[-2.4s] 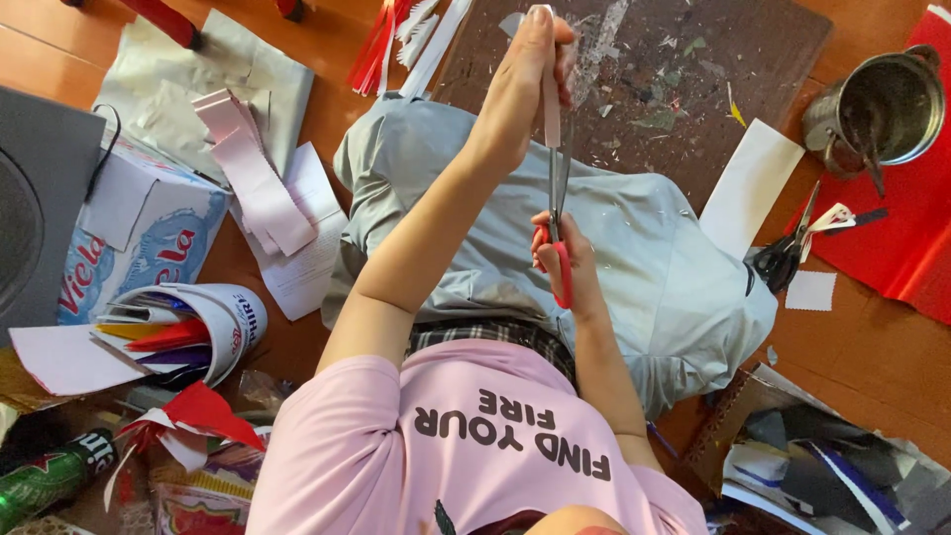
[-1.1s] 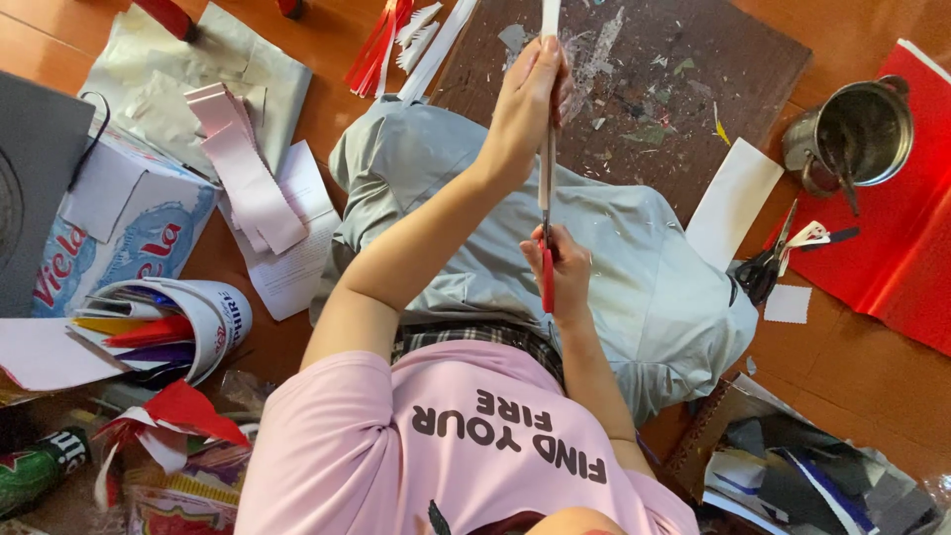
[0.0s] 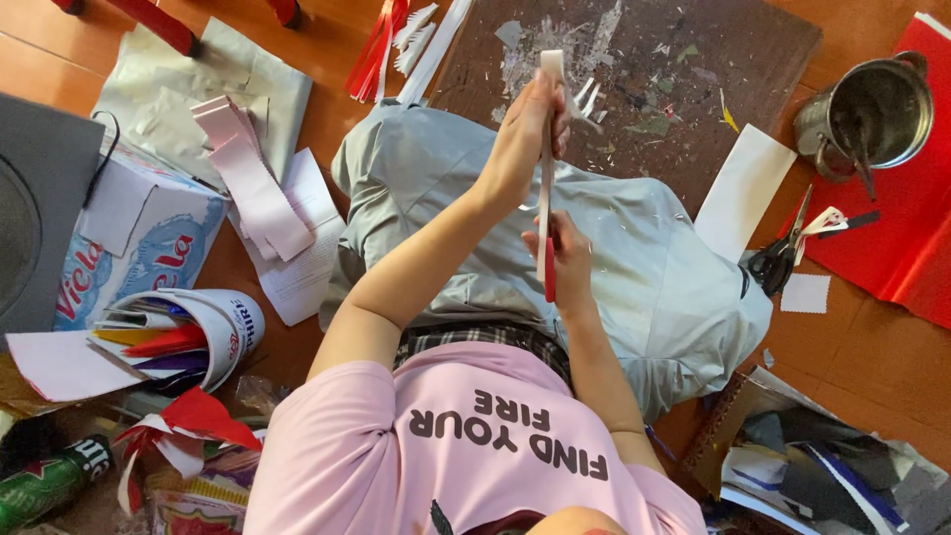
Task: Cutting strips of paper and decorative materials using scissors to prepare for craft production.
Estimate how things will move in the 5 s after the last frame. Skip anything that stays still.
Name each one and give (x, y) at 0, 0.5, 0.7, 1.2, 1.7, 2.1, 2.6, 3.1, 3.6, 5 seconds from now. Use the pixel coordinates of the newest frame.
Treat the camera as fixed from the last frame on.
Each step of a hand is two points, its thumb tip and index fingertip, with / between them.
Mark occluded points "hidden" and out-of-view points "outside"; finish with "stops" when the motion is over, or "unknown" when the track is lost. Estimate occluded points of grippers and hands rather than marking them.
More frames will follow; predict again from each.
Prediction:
red-handled scissors: (548, 250) (557, 253) (556, 254) (560, 254) (668, 234) (708, 192) (650, 208) (751, 269) (693, 403) (704, 406)
narrow white paper strip: (547, 163) (552, 172) (558, 200) (561, 208) (584, 111) (620, 203) (415, 23) hidden hidden hidden
left hand: (543, 77)/(559, 110) (553, 90)/(546, 91) (562, 123)/(560, 121) (561, 135)/(559, 140) (544, 119)/(548, 111) (595, 205)/(607, 200) (428, 44)/(428, 21) (444, 41)/(449, 29) (477, 37)/(479, 37) (450, 36)/(420, 39)
right hand: (522, 231)/(537, 226) (528, 232)/(542, 232) (526, 234)/(543, 228) (537, 221)/(550, 231) (642, 215)/(658, 213) (664, 206)/(690, 193) (625, 227)/(637, 217) (703, 281)/(733, 282) (680, 401)/(689, 399) (632, 182)/(641, 174)

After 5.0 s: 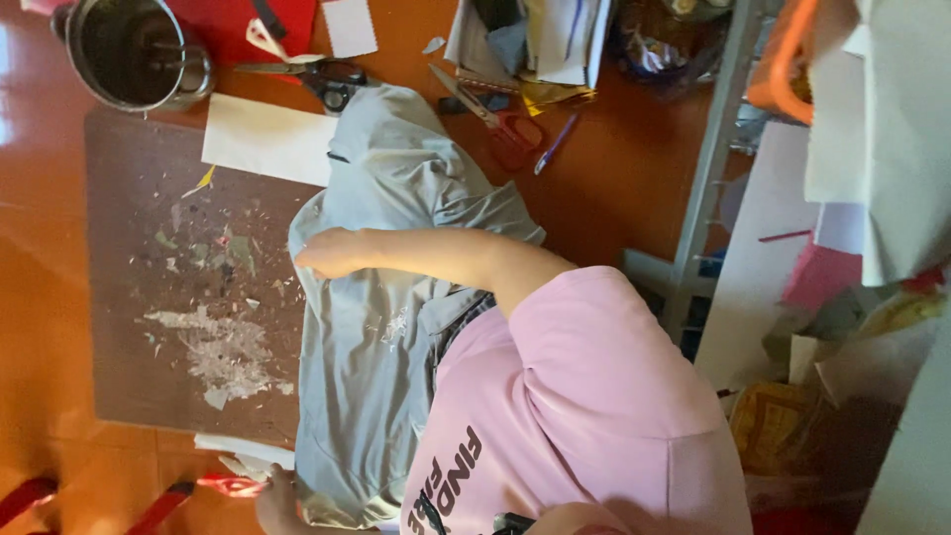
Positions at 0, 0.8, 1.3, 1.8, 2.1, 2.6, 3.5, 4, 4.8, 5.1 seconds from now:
black pinking shears: (315, 76) (315, 76) (315, 76) (315, 76) (315, 76) (315, 76) (315, 76) (315, 76) (315, 76) (311, 33)
large cream paper sheet with gold backing: hidden hidden outside outside (266, 182) (330, 367) (349, 337) (354, 324) (278, 372) (289, 352)
left hand: (277, 456)/(292, 469) (290, 404)/(293, 435) (297, 401)/(309, 434) (291, 404)/(293, 425) (399, 350)/(381, 340) (320, 452)/(327, 400) (364, 395)/(348, 383) (366, 383)/(359, 373) (317, 418)/(293, 415) (319, 403)/(298, 399)
right hand: (316, 274)/(307, 266) (873, 30)/(878, 25) outside outside (320, 229)/(277, 246) (355, 346)/(351, 355) (312, 263)/(287, 221) (336, 191)/(335, 195) (375, 30)/(361, 18) (366, 47)/(348, 23)

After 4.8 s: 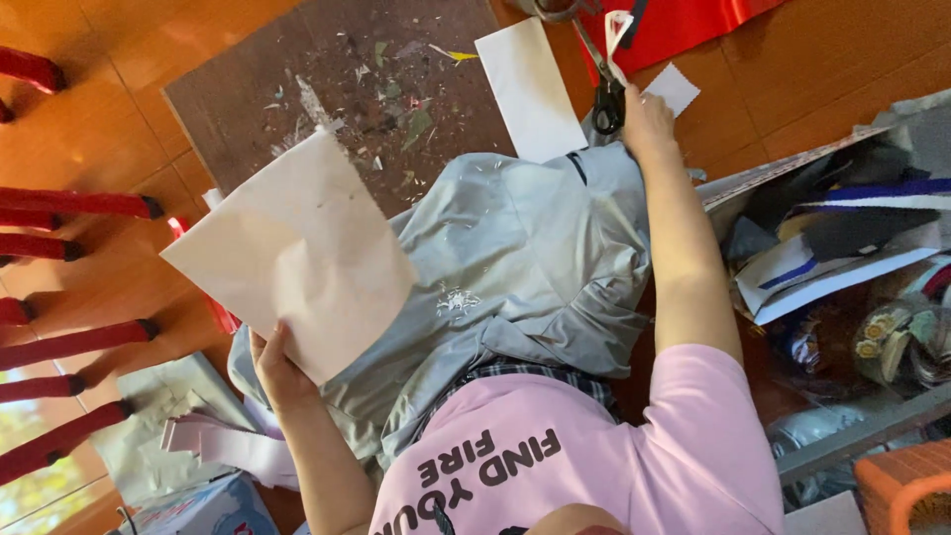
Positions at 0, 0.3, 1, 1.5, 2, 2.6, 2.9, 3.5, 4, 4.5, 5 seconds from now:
black pinking shears: (606, 89) (606, 82) (719, 160) (648, 80) (673, 131) (302, 247) (259, 218) (282, 225) (235, 253) (287, 323) (253, 321)
large cream paper sheet with gold backing: (294, 256) (315, 244) (292, 250) (279, 230) (246, 261) (227, 258) (197, 218) (241, 260) (205, 211) (163, 236) (172, 240)
white fringed paper scrap: (617, 33) (617, 33) (753, 142) (738, 150) stops
left hand: (285, 324)/(267, 296) (294, 308)/(280, 283) (285, 312)/(271, 289) (273, 306)/(259, 281) (250, 320)/(236, 299) (212, 330)/(190, 298) (206, 280)/(170, 250) (197, 295)/(189, 303) (187, 258)/(196, 246) (134, 278)/(141, 263) (144, 280)/(153, 269)
right hand: (630, 113)/(633, 95) (612, 115)/(623, 88) (720, 149)/(721, 140) (647, 70)/(649, 71) (694, 106)/(680, 110) (335, 271)/(332, 225) (295, 231)/(288, 183) (321, 244)/(331, 209) (295, 260)/(304, 224) (335, 347)/(330, 292) (301, 344)/(298, 285)

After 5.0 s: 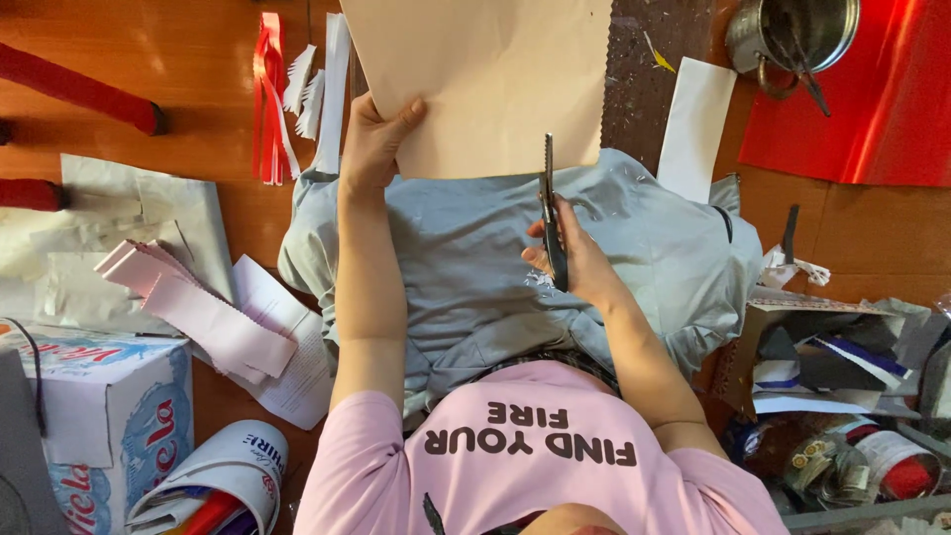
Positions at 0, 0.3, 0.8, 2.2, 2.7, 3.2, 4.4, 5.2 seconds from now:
black pinking shears: (550, 215) (547, 214) (543, 205) (549, 166) (561, 149) (564, 132) (628, 108) (615, 104)
large cream paper sheet with gold backing: (483, 82) (482, 82) (481, 75) (500, 94) (498, 112) (490, 119) (417, 58) (793, 202)
left hand: (421, 102)/(424, 95) (421, 103)/(424, 94) (424, 106)/(428, 96) (450, 138)/(453, 133) (455, 150)/(458, 145) (449, 148)/(454, 143) (403, 107)/(403, 100) (465, 130)/(470, 128)
right hand: (522, 256)/(544, 198) (517, 257)/(545, 193) (512, 247)/(532, 202) (539, 198)/(553, 155) (556, 181)/(556, 144) (558, 165)/(555, 131) (625, 141)/(648, 95) (815, 254)/(807, 245)

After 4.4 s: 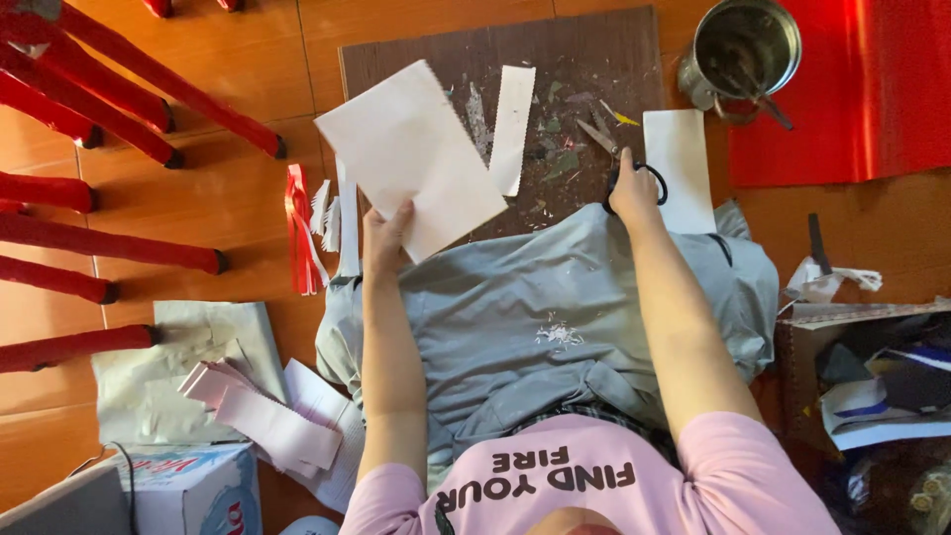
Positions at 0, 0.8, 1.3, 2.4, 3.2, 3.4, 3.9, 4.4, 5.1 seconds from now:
black pinking shears: (621, 160) (608, 159) (608, 159) (608, 159) (608, 159) (608, 159) (586, 152) (590, 154) (498, 319)
large cream paper sheet with gold backing: (412, 159) (786, 212) (894, 380) hidden hidden hidden hidden hidden hidden
zigzag-edged cream and gold paper strip: (511, 129) (511, 129) (511, 129) (508, 123) (479, 180) (474, 222) (444, 258) (407, 266) (374, 303)
left hand: (405, 199)/(407, 193) (462, 207)/(468, 204) (468, 218)/(471, 216) (453, 223)/(451, 216) (436, 205)/(457, 210) (448, 206)/(464, 207) (402, 263)/(418, 244) (389, 303)/(386, 285) (333, 366)/(332, 338)
right hand: (618, 189)/(628, 146) (829, 258)/(819, 250) (865, 406)/(915, 397) (489, 207)/(482, 171) (466, 251)/(457, 237) (478, 325)/(462, 320) (580, 203)/(591, 178) (584, 171)/(594, 146) (512, 417)/(460, 354)

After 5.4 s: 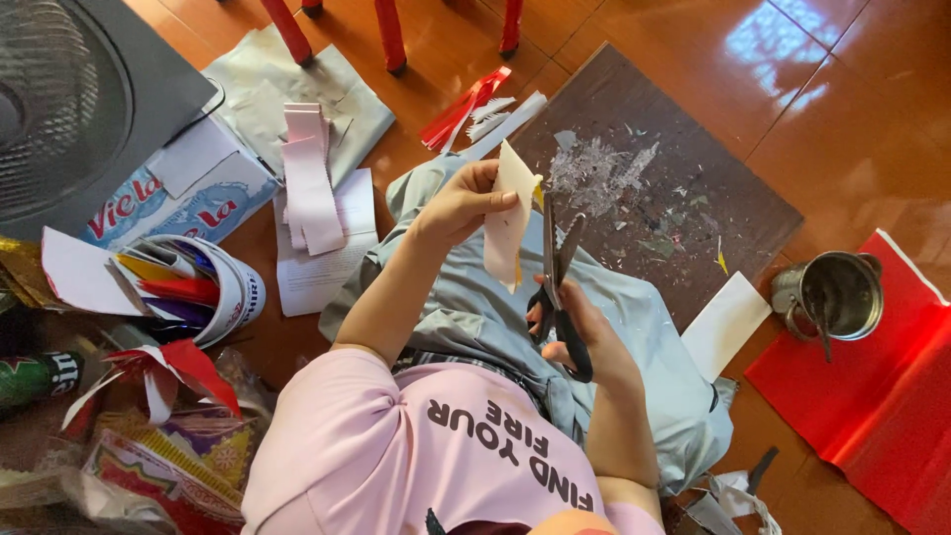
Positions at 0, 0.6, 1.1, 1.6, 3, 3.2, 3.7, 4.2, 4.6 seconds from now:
black pinking shears: (554, 293) (556, 293) (564, 285) (576, 276) (582, 274) (653, 266) (704, 322) stops
zigzag-edged cream and gold paper strip: (508, 213) (507, 203) (543, 216) (536, 232) (528, 260) (542, 241) (570, 253) (592, 230) (601, 242)
left hand: (512, 195)/(521, 181) (516, 207)/(522, 182) (538, 218)/(545, 204) (547, 227)/(539, 214) (552, 254)/(556, 251) (556, 234)/(555, 236) (585, 219)/(592, 215) (603, 225)/(610, 239) (612, 254)/(613, 258)
right hand: (543, 354)/(540, 279) (545, 348)/(545, 281) (582, 344)/(559, 275) (604, 328)/(557, 267) (594, 305)/(576, 295) (630, 278)/(657, 261) (605, 272)/(587, 250) (555, 302)/(550, 304) (665, 483)/(628, 415)

